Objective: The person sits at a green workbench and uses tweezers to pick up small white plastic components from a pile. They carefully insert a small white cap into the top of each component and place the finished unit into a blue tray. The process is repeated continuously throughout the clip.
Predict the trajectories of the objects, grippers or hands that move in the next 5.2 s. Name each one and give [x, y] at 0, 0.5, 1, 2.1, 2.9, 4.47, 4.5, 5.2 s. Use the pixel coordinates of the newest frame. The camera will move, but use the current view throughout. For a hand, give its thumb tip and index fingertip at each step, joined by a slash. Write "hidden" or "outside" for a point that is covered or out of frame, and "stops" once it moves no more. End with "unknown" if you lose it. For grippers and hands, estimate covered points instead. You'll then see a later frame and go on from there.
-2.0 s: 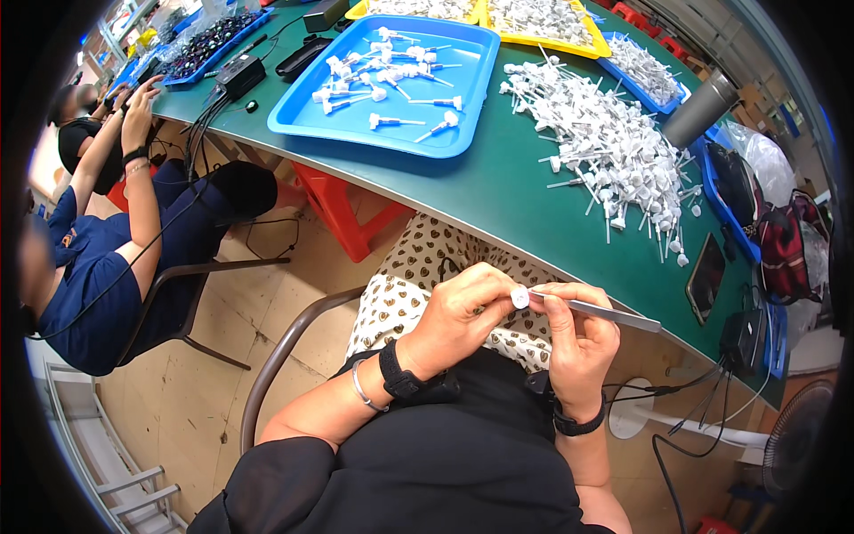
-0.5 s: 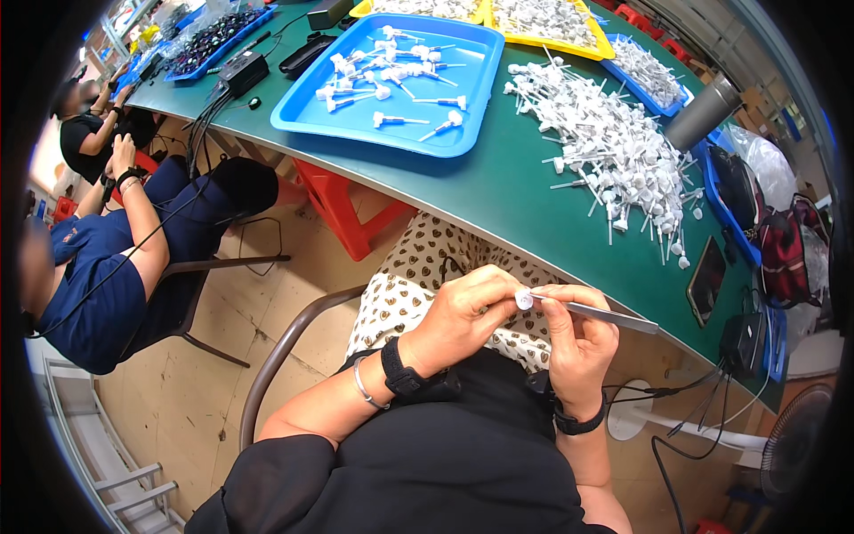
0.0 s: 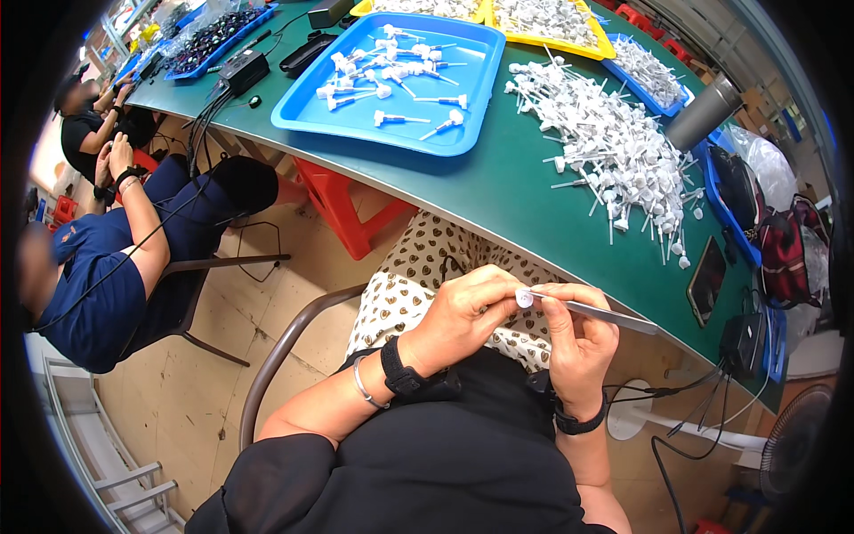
metal tweezers: [594, 312] [590, 318] [593, 311] [578, 327] [646, 309] [643, 282] [638, 279] [600, 287]
white plastic stemmed component: [524, 298] [522, 301] [517, 295] [520, 297] [428, 81] hidden hidden [429, 83]
white plastic stemmed component: hidden hidden hidden hidden hidden [606, 241] [594, 243] [519, 280]
left hand: [520, 301]/[528, 289] [517, 307]/[525, 295] [512, 304]/[521, 297] [514, 304]/[520, 296] [425, 105]/[420, 70] [598, 236]/[589, 229] [590, 244]/[583, 238] [513, 293]/[516, 280]
right hand: [544, 299]/[547, 293] [534, 303]/[541, 298] [542, 306]/[549, 290] [528, 304]/[535, 295] [611, 293]/[620, 278] [631, 278]/[616, 261] [627, 277]/[611, 262] [597, 288]/[576, 265]

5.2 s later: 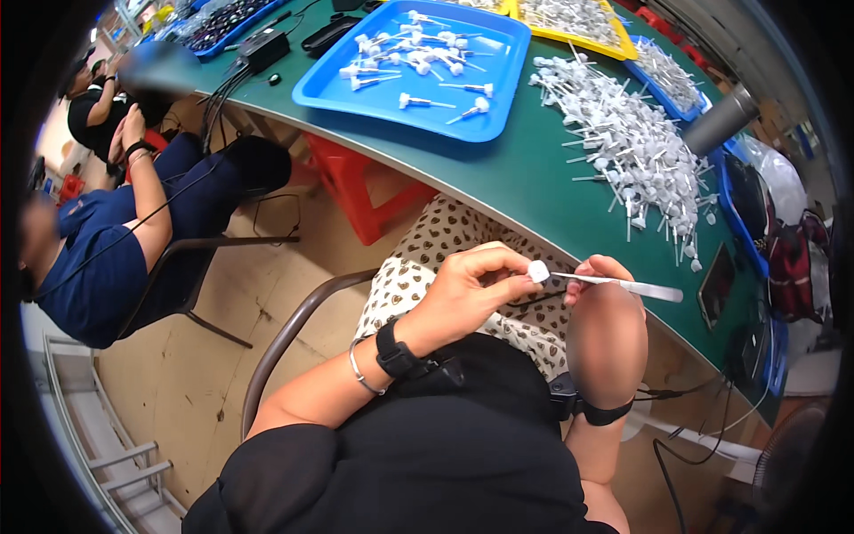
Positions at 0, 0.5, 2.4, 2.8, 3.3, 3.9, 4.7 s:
metal tweezers: [618, 283] [648, 281] [603, 312] [604, 309] [602, 309] [602, 313] [604, 304]
white plastic stemmed component: [538, 271] [538, 273] [534, 283] [534, 285] [535, 294] [537, 285] [534, 286]
right hand: [615, 283]/[595, 259] [616, 265]/[621, 251] [563, 292]/[561, 280] [562, 292]/[560, 280] [554, 296]/[556, 287] [554, 294]/[558, 285] [557, 291]/[557, 279]

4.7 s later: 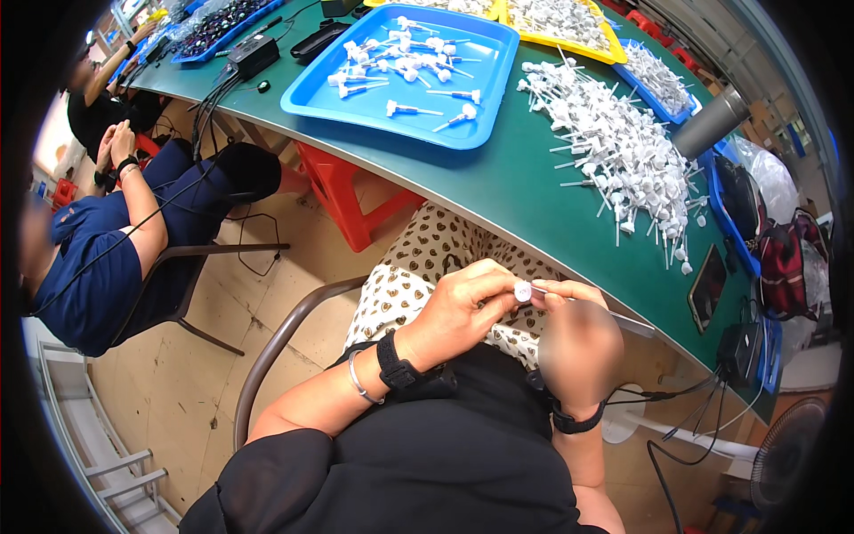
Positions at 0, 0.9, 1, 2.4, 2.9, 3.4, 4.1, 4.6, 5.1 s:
metal tweezers: [592, 308] [592, 312] [587, 313] [588, 312] [584, 319] [599, 309] [676, 308] [683, 310] [657, 311]
white plastic stemmed component: [522, 291] [521, 291] [521, 298] [523, 293] [522, 294] [518, 290] [459, 172] [409, 88] [409, 88]
left hand: [516, 298]/[525, 286] [516, 297]/[523, 286] [517, 299]/[525, 289] [515, 299]/[526, 289] [515, 298]/[526, 289] [512, 296]/[525, 289] [495, 113]/[499, 83] [572, 179]/[558, 176] [556, 226]/[560, 227]
right hand: [545, 296]/[545, 285] [544, 297]/[542, 288] [541, 299]/[540, 292] [540, 299]/[541, 290] [536, 299]/[539, 292] [552, 303]/[554, 288] [657, 290]/[656, 275] [665, 294]/[664, 278] [634, 296]/[633, 275]

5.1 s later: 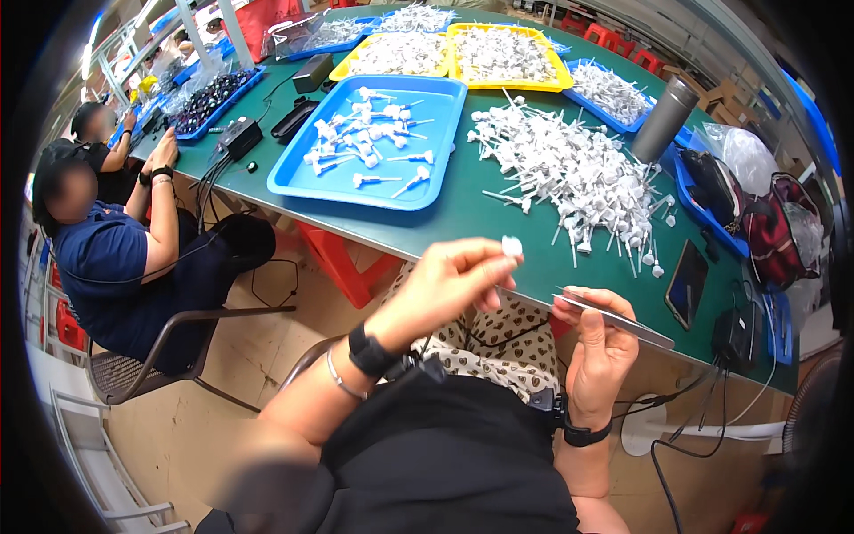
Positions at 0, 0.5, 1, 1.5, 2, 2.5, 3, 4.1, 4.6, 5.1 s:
metal tweezers: [614, 319] [567, 328] [559, 335] stops
white plastic stemmed component: [511, 248] [492, 315] [495, 319] [494, 322] stops
left hand: [505, 261]/[514, 260] [489, 326]/[492, 315] [490, 328]/[495, 313] [489, 330]/[494, 315] [489, 331]/[494, 318] stops
right hand: [586, 310]/[585, 290] [527, 324]/[526, 310] [519, 326]/[517, 316] [517, 325]/[516, 315] [517, 326]/[515, 317] [513, 326]/[513, 320] [511, 328]/[511, 320] [513, 327]/[510, 318] [505, 328]/[507, 322] [506, 328]/[507, 321]

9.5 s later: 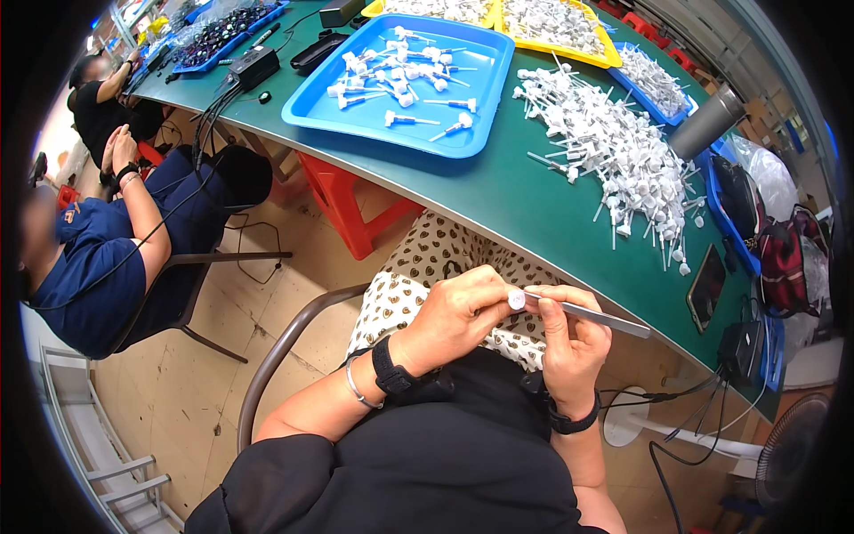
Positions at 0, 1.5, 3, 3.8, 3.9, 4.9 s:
metal tweezers: [587, 314] [603, 312] [671, 299] [600, 314] [599, 313] [611, 308]
left hand: [510, 308]/[522, 294] [515, 308]/[528, 296] [570, 165]/[569, 158] [520, 298]/[530, 288] [519, 299]/[529, 287] [535, 302]/[541, 292]
right hand: [543, 302]/[543, 291] [561, 301]/[559, 288] [648, 284]/[644, 264] [556, 302]/[558, 284] [554, 302]/[554, 285] [580, 297]/[576, 284]

